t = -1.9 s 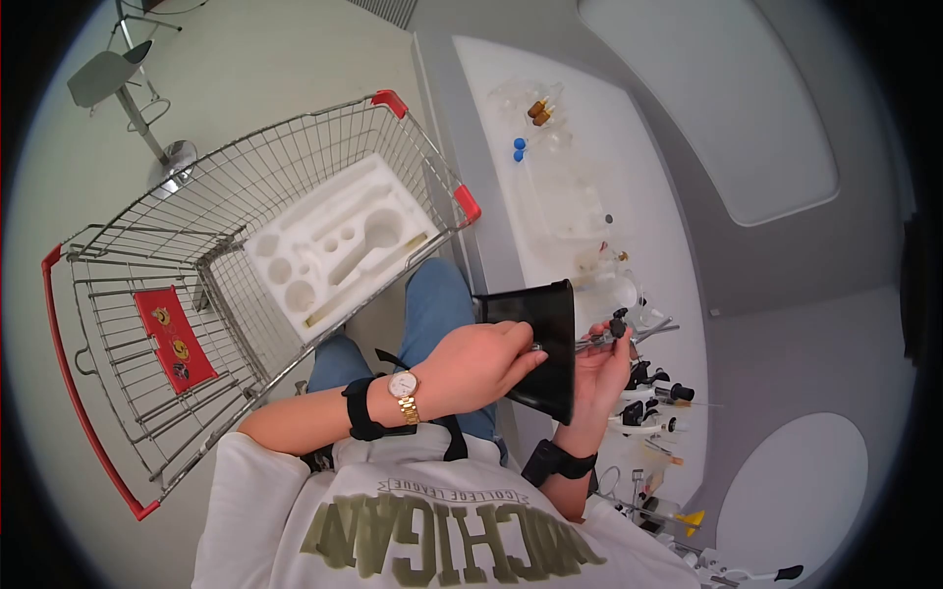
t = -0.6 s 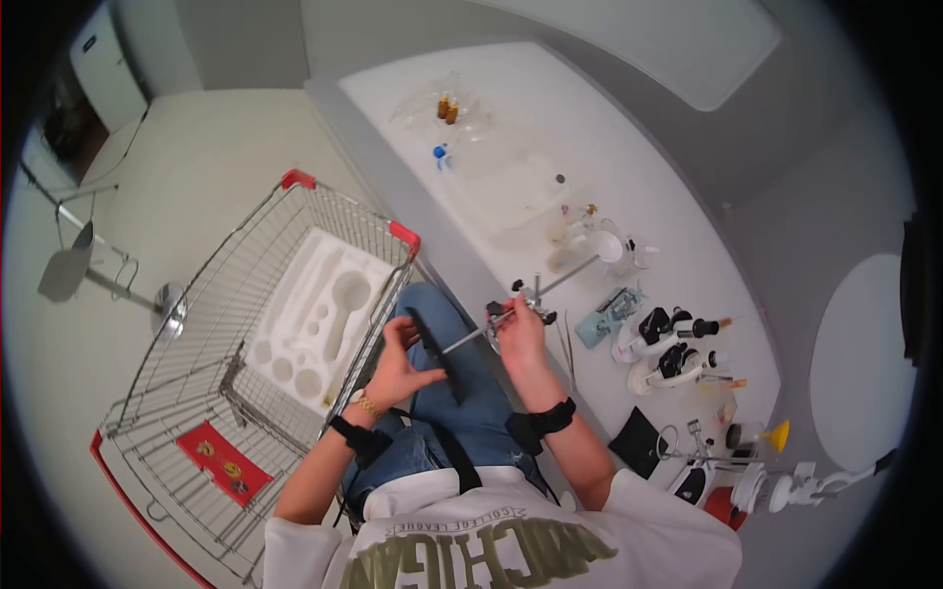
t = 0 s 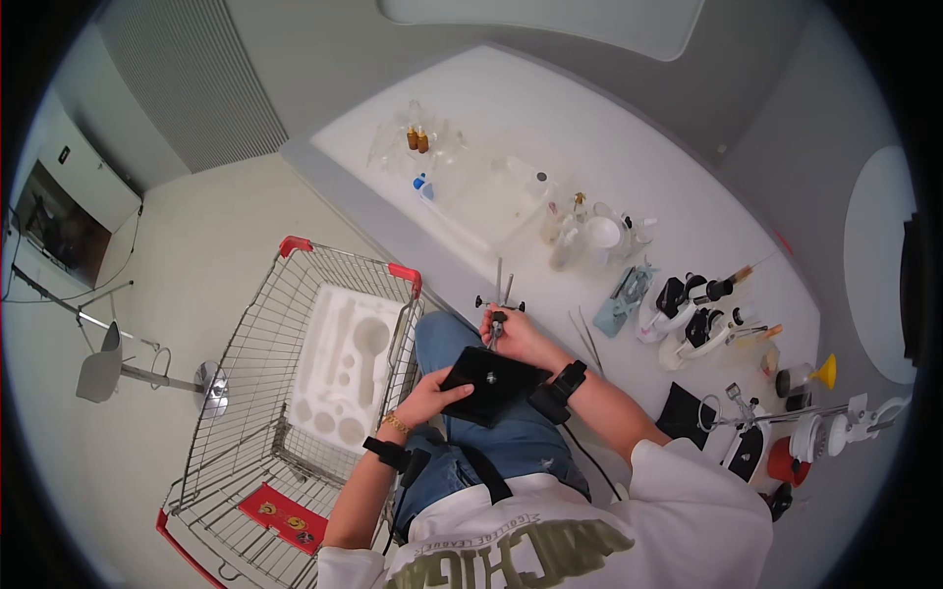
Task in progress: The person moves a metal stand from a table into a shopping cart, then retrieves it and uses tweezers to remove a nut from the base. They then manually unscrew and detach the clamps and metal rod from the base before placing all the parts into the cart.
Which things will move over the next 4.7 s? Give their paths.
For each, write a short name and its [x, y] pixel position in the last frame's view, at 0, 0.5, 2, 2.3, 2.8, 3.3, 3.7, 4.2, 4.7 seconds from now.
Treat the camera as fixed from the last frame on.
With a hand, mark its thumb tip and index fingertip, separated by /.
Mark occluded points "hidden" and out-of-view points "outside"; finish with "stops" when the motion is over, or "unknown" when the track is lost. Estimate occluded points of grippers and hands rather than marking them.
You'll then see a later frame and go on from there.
metal lab stand with black base and clamps: [491, 353] [514, 340] [528, 341] [501, 358] [473, 393] [443, 400] [429, 401] stops
left hand: [469, 388]/[472, 377] [487, 364]/[500, 364] [505, 350]/[523, 348] [491, 346]/[514, 326] [472, 384]/[490, 388] [444, 390]/[458, 397] [436, 391]/[449, 395] stops
right hand: [492, 304]/[489, 315] [514, 304]/[503, 317] [607, 316]/[586, 322] [579, 322]/[554, 326] [529, 353]/[518, 357] [499, 397]/[493, 371] [486, 401]/[487, 385] [481, 394]/[485, 390] [476, 395]/[483, 394]

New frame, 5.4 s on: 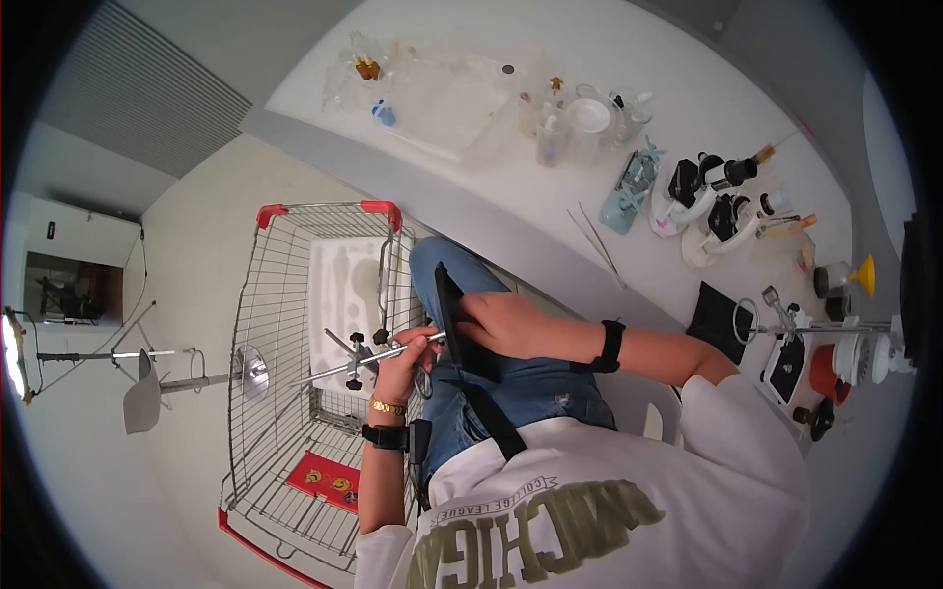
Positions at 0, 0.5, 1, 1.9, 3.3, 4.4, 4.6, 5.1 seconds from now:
metal lab stand with black base and clamps: [408, 348] [422, 344] [423, 342] [427, 342] [421, 329] [289, 434] [228, 493] [272, 449]
left hand: [422, 336]/[435, 328] [434, 336]/[445, 331] [437, 336]/[447, 328] [441, 337]/[448, 334] [441, 336]/[438, 325] [194, 491]/[194, 483] [194, 495]/[196, 488] [245, 456]/[248, 454]
right hand: [461, 326]/[471, 316] [476, 323]/[481, 324] [470, 318]/[481, 335] [478, 312]/[476, 334] [497, 305]/[495, 310] [353, 335]/[356, 352] [352, 341]/[355, 351] [420, 302]/[418, 308]

